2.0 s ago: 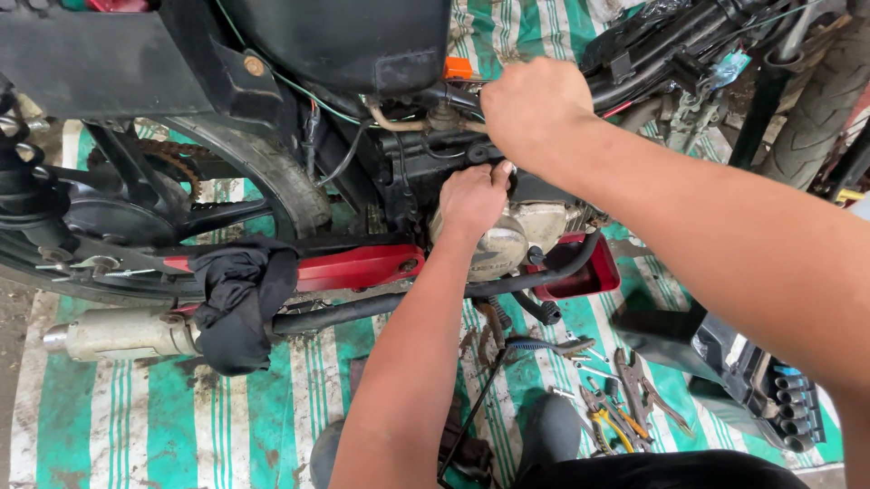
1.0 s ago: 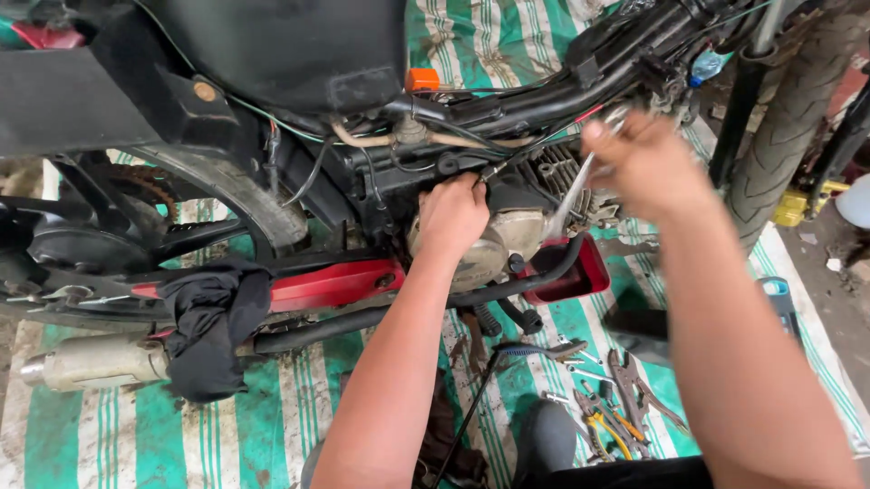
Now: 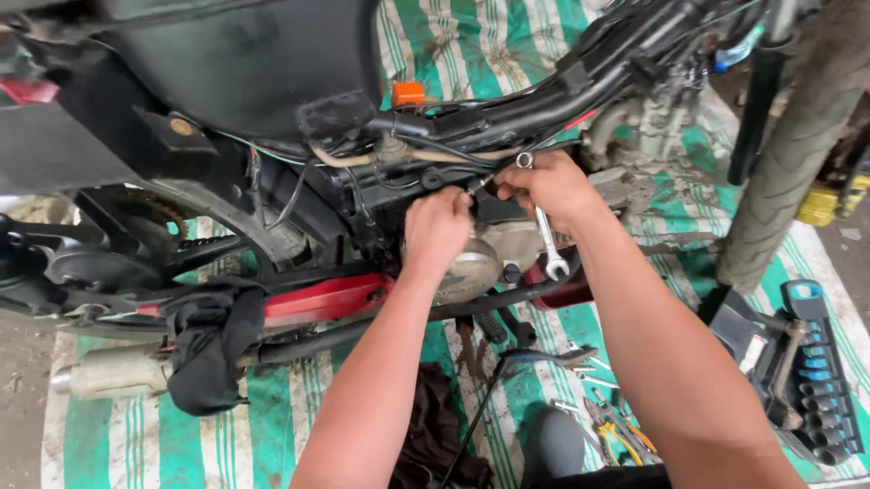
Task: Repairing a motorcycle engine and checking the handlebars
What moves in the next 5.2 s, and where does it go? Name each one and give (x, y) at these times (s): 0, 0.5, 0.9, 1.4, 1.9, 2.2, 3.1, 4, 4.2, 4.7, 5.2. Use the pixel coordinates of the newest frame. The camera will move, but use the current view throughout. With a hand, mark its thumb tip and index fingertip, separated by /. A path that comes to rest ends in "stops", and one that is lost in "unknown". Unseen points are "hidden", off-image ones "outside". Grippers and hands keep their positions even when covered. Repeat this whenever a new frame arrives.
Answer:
large silver combination wrench: (542, 221) (473, 360) (423, 444) (436, 423) stops
left hand: (463, 196)/(467, 207) (390, 337)/(385, 336) (392, 401)/(395, 368) (447, 355)/(440, 331) outside unknown
right hand: (504, 176)/(499, 179) (470, 390)/(478, 379) (425, 477)/(433, 464) (462, 437)/(454, 427) outside unknown

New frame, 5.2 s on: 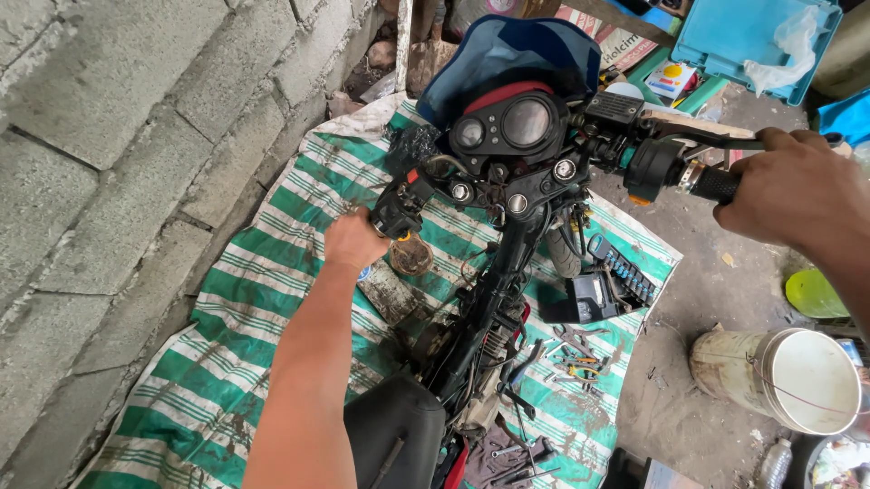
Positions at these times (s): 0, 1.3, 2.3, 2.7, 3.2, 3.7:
left hand: (384, 240)/(367, 226) (395, 236)/(369, 217) (394, 240)/(369, 215) (400, 234)/(366, 184) (393, 237)/(367, 210) (396, 237)/(366, 183)
right hand: (721, 205)/(738, 185) (724, 205)/(736, 185) (723, 211)/(738, 182) (724, 209)/(736, 182) (717, 212)/(728, 170) (720, 212)/(733, 183)

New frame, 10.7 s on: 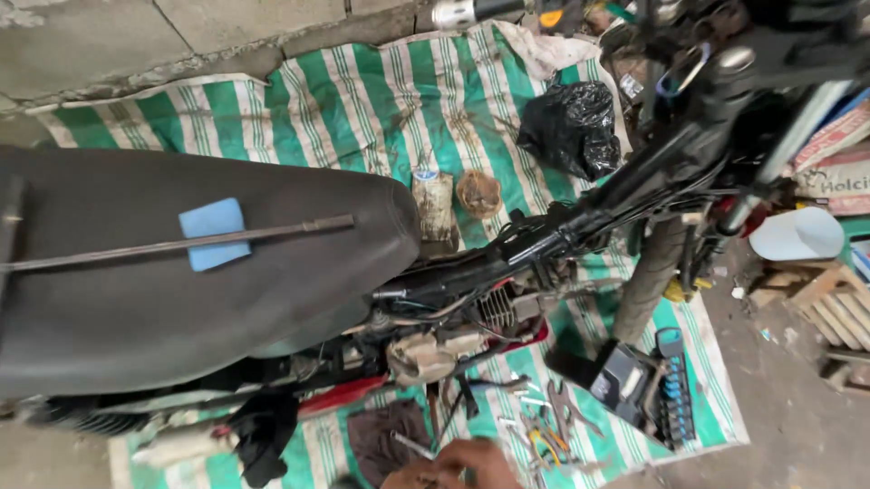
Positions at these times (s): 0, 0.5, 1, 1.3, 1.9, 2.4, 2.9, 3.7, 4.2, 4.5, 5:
small silver wrench: hidden hidden (420, 403) (418, 408) (440, 398) (434, 398) (435, 400) (431, 418) (453, 373) (450, 373) (463, 366)
metal clutch arm with cable end: hidden (406, 354) (406, 354) (406, 354) (406, 354) (406, 354) (406, 354) (406, 354) (405, 345) (408, 323) (408, 322)

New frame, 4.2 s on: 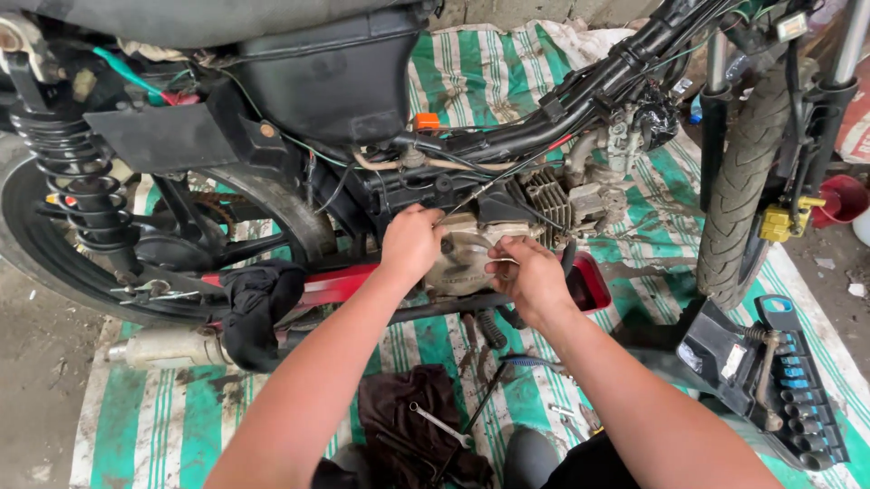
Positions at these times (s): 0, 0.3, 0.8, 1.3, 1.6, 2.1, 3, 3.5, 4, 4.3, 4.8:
small silver wrench: (502, 259) (498, 256) (515, 248) (513, 249) (501, 281) (496, 302) (502, 307) stops
metal clutch arm with cable end: (442, 236) (445, 231) (445, 234) (442, 237) (439, 240) (438, 242) (438, 242) (438, 242) (454, 237) (462, 235) (461, 235)
left hand: (445, 231)/(445, 219) (453, 217)/(452, 213) (446, 215)/(449, 215) (445, 210)/(456, 204) (424, 219)/(436, 214) (419, 342)/(418, 329) (409, 326)/(406, 317) (417, 325)/(415, 317) (473, 235)/(451, 208) (478, 230)/(458, 210) (481, 231)/(459, 215)
right hand: (503, 238)/(497, 248) (496, 235)/(492, 244) (511, 228)/(507, 236) (506, 230)/(505, 239) (486, 289)/(486, 286) (487, 319)/(493, 309) stops

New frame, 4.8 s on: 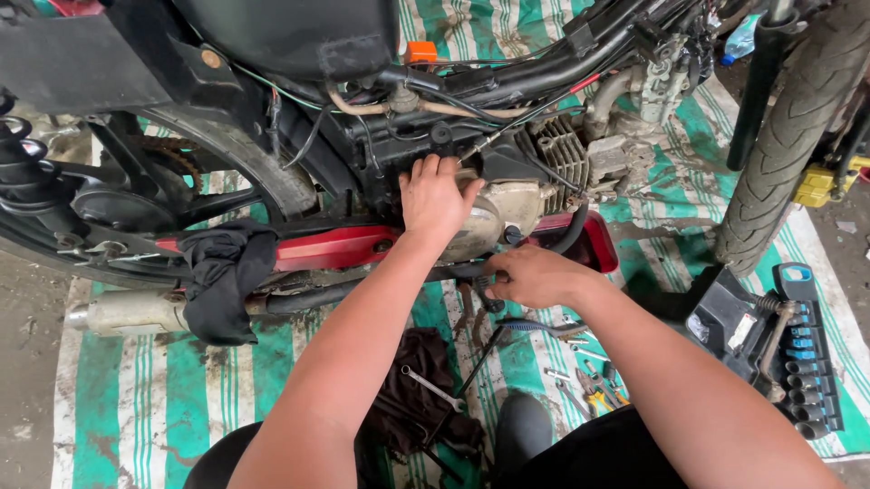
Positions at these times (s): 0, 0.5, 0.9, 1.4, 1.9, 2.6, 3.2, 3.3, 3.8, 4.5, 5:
metal clutch arm with cable end: (455, 192) (457, 188) (433, 197) stops
left hand: (478, 187)/(454, 168) (475, 185)/(453, 171) (437, 157)/(441, 152) (442, 172)/(446, 170) (440, 177)/(446, 160) (413, 204)/(428, 180) (396, 188)/(420, 174) (395, 191)/(419, 174) (403, 189)/(423, 171) (443, 224)/(435, 170) (441, 224)/(433, 168)
right hand: (488, 288)/(491, 280) (492, 289)/(493, 278) (485, 289)/(491, 280) (489, 288)/(493, 278) (491, 288)/(492, 276) (487, 282)/(488, 270) (482, 285)/(492, 275) (481, 285)/(491, 275) (481, 286)/(492, 275) (477, 276)/(483, 222) (478, 273)/(483, 213)

